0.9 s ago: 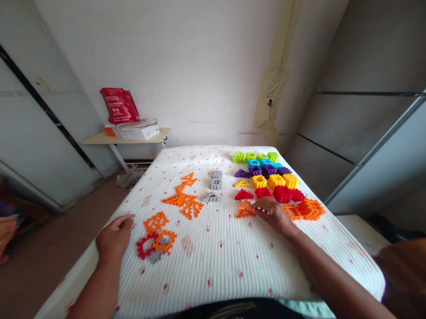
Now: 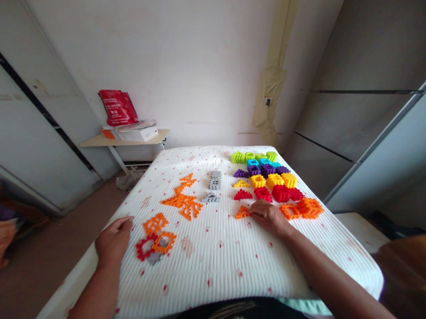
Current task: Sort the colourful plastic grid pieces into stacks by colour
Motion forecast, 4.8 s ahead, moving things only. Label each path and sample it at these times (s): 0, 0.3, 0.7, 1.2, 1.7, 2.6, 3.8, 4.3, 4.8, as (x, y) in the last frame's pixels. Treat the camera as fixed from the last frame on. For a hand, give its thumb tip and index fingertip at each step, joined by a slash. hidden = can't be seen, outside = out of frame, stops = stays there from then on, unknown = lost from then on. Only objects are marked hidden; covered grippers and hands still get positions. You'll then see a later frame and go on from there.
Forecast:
orange square frame piece: (164, 242) (164, 242) (164, 242) (164, 242) (164, 242) (213, 237) (277, 212) (292, 209) (291, 209)
right hand: (251, 213)/(250, 218) (252, 213)/(250, 216) (254, 214)/(250, 214) (252, 214)/(248, 210) (184, 252)/(179, 247) (221, 232)/(214, 223) (278, 218)/(278, 210) (294, 216)/(293, 213) (291, 216)/(289, 210)

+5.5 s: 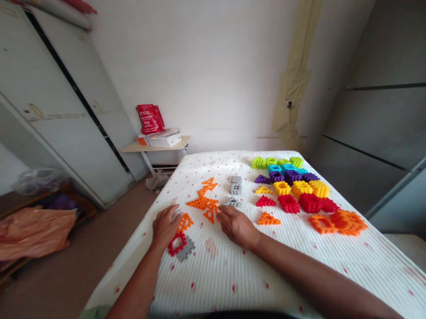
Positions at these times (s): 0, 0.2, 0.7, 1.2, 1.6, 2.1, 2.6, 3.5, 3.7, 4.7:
grey square grid piece: (184, 248) (184, 248) (184, 248) (184, 248) (184, 248) (184, 248) (183, 270) hidden hidden (239, 173)
orange square lattice piece: (184, 223) (184, 223) (184, 223) (189, 233) (186, 236) stops
orange triangle grid piece: (209, 182) (209, 182) (208, 193) (206, 206) (205, 214) stops
left hand: (180, 214)/(180, 206) (187, 208)/(189, 199) (186, 207)/(190, 200) (188, 211)/(191, 206) (181, 208)/(185, 205) stops
right hand: (223, 220)/(217, 219) (212, 194)/(206, 191) (197, 192)/(200, 188) (192, 221)/(197, 213) (205, 227)/(203, 218) (213, 234)/(209, 235) (190, 269)/(196, 268) (229, 218)/(229, 224) (233, 222)/(232, 219) (243, 176)/(241, 170)

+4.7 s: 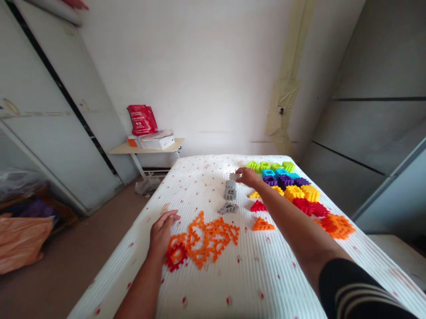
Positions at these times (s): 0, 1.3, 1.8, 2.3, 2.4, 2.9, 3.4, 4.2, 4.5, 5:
orange triangle grid piece: (233, 233) (233, 233) (233, 233) (231, 229) (232, 232) (257, 246) (258, 243) (268, 253) (268, 255) (263, 223)
right hand: (238, 180)/(235, 174) (239, 167)/(238, 164) (249, 248)/(242, 247) (240, 241)/(235, 234) (244, 244)/(236, 235) (273, 257)/(264, 249) (270, 250)/(267, 252) (273, 253)/(261, 250) (275, 256)/(266, 249) (272, 225)/(268, 223)

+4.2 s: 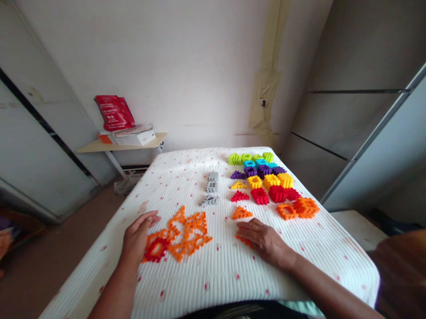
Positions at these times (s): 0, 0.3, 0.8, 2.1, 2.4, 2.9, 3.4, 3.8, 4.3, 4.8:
orange triangle grid piece: (244, 238) (244, 241) (241, 211) (240, 212) (243, 211) (243, 211) (243, 211) (243, 211) (243, 211) hidden
orange triangle grid piece: (200, 221) (200, 221) (200, 221) (200, 221) (200, 221) (200, 221) (203, 222) (208, 227) (209, 226) (212, 215)
right hand: (248, 238)/(237, 236) (250, 240)/(242, 235) (249, 212)/(246, 211) (245, 214)/(242, 209) (222, 224)/(217, 223) (210, 223)/(202, 223) (213, 224)/(205, 218) (213, 220)/(208, 223) (215, 227)/(210, 223) (222, 217)/(218, 213)

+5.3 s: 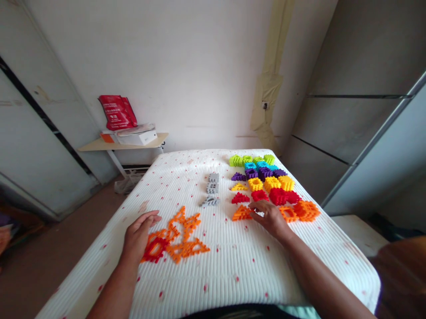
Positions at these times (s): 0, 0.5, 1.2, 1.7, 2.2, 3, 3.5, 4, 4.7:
orange triangle grid piece: (188, 230) (188, 230) (188, 230) (189, 229) (224, 212) (241, 211) stops
right hand: (252, 211)/(249, 209) (251, 211)/(248, 210) (232, 220)/(225, 219) (199, 225)/(198, 230) (234, 214)/(231, 214) (252, 211)/(250, 212) (252, 211)/(250, 213) (220, 226)/(212, 226) (205, 221)/(199, 224)

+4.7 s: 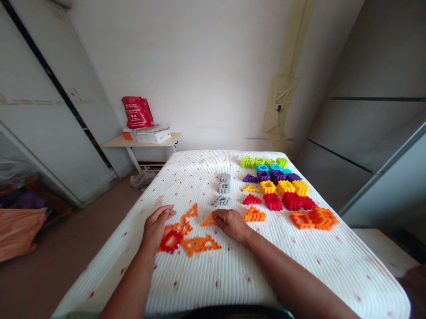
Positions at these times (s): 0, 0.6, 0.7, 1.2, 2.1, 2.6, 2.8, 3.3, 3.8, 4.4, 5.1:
red square frame piece: (170, 241) (170, 241) (170, 241) (170, 241) (170, 241) (170, 241) (170, 241) (175, 241) (193, 242) stops
orange square lattice piece: (171, 233) (171, 233) (171, 233) (171, 233) (171, 233) (171, 233) (171, 233) (176, 234) (196, 235) stops
orange triangle grid piece: (209, 221) (211, 222) (211, 221) (209, 220) (254, 213) stops
orange triangle grid piece: (192, 212) (192, 212) (192, 212) (192, 212) (192, 212) (192, 212) (192, 212) (192, 211) (208, 214) (210, 222) (212, 223)
orange triangle grid piece: (210, 243) (210, 243) (210, 243) (210, 243) (210, 243) (210, 243) (210, 243) (212, 245) (229, 254) (231, 257) (231, 257)
orange triangle grid piece: (190, 246) (190, 246) (190, 246) (190, 246) (190, 246) (190, 246) (190, 246) (194, 246) (210, 251) (212, 257) (212, 257)
orange triangle grid piece: (186, 227) (186, 227) (186, 227) (186, 227) (186, 227) (186, 227) (186, 227) (186, 226) (204, 229) (203, 233) (202, 234)
left hand: (170, 209)/(173, 208) (170, 208)/(172, 207) (170, 209)/(172, 207) (170, 209)/(172, 207) (170, 210)/(173, 207) (171, 209)/(173, 207) (171, 209)/(173, 207) (183, 212)/(185, 208) (200, 219)/(204, 209) (198, 220)/(204, 215) (196, 216)/(202, 212)
right hand: (217, 219)/(212, 221) (220, 224)/(215, 220) (220, 224)/(217, 222) (221, 220)/(216, 222) (264, 211)/(261, 216) (263, 212)/(261, 217) (263, 212)/(261, 218) (260, 214)/(257, 216) (244, 231)/(239, 232) (226, 227)/(219, 229) (220, 230)/(221, 234)

